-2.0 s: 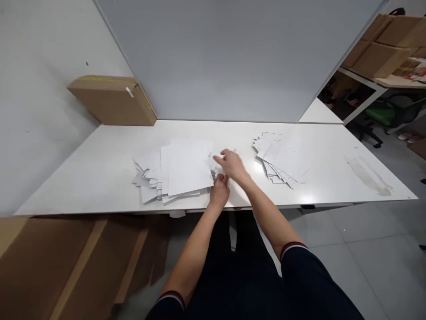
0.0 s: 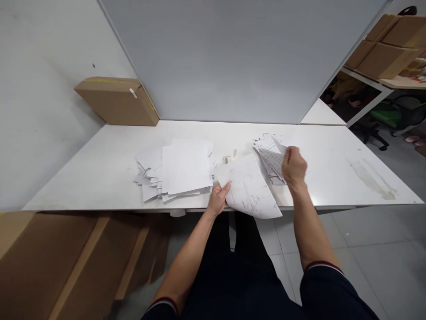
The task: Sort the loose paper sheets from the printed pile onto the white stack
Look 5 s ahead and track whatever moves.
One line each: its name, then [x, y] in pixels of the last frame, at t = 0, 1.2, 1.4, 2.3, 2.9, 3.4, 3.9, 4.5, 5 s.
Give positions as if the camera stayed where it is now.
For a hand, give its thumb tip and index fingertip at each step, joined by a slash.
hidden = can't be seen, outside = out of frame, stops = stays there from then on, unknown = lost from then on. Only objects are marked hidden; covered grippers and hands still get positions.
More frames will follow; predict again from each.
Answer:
paper sheets with red handwriting: [248, 186] [249, 189] [249, 178] [259, 173] [251, 185] [248, 181] [259, 199] [255, 191] [258, 191]
left hand: [231, 184]/[233, 179] [234, 178]/[240, 173] [232, 176]/[237, 171] [238, 186]/[236, 178] [229, 183]/[231, 180] [228, 181]/[229, 178] [230, 182]/[231, 180] [221, 181]/[230, 169] [224, 179]/[231, 168]
right hand: [287, 151]/[283, 150] [268, 159]/[265, 158] [266, 168]/[261, 161] [275, 172]/[272, 165] [272, 183]/[269, 181] [266, 184]/[265, 182] [272, 204]/[272, 207] [261, 203]/[259, 204] [264, 203]/[262, 202]

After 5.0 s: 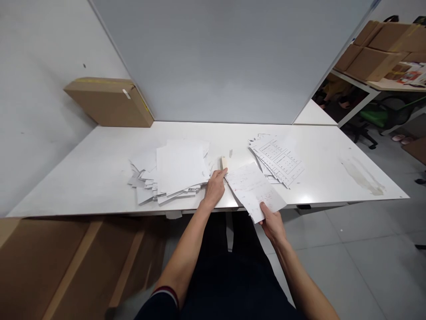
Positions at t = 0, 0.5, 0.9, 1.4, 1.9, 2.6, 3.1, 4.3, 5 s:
paper sheets with red handwriting: [254, 190] [252, 189] [253, 189] [214, 168] [190, 170] stops
mostly blank paper sheets with corner writing: [278, 158] [278, 158] [278, 158] [278, 158] [278, 158] [270, 154] [248, 168] [240, 189] [246, 178]
right hand: [260, 202]/[259, 201] [257, 201]/[256, 200] [257, 202]/[255, 202] [235, 180]/[233, 192] [220, 179]/[221, 184] [282, 160]/[278, 162] [256, 188]/[259, 192] [258, 184]/[258, 178] [260, 178]/[257, 173]

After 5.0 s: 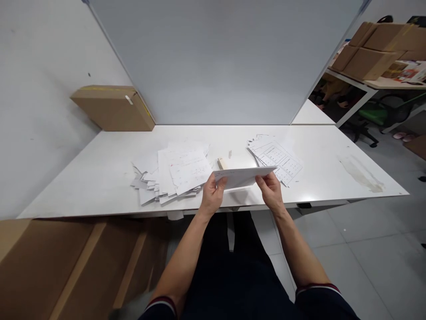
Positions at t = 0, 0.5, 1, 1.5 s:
mostly blank paper sheets with corner writing: [243, 176] [238, 175] [242, 187] [260, 192]
left hand: [225, 178]/[227, 169] [221, 177]/[221, 172] [230, 186]/[231, 181] [221, 181]/[224, 176]
right hand: [257, 177]/[255, 172] [261, 176]/[258, 175] [265, 182]/[262, 187] [273, 188]/[276, 194]

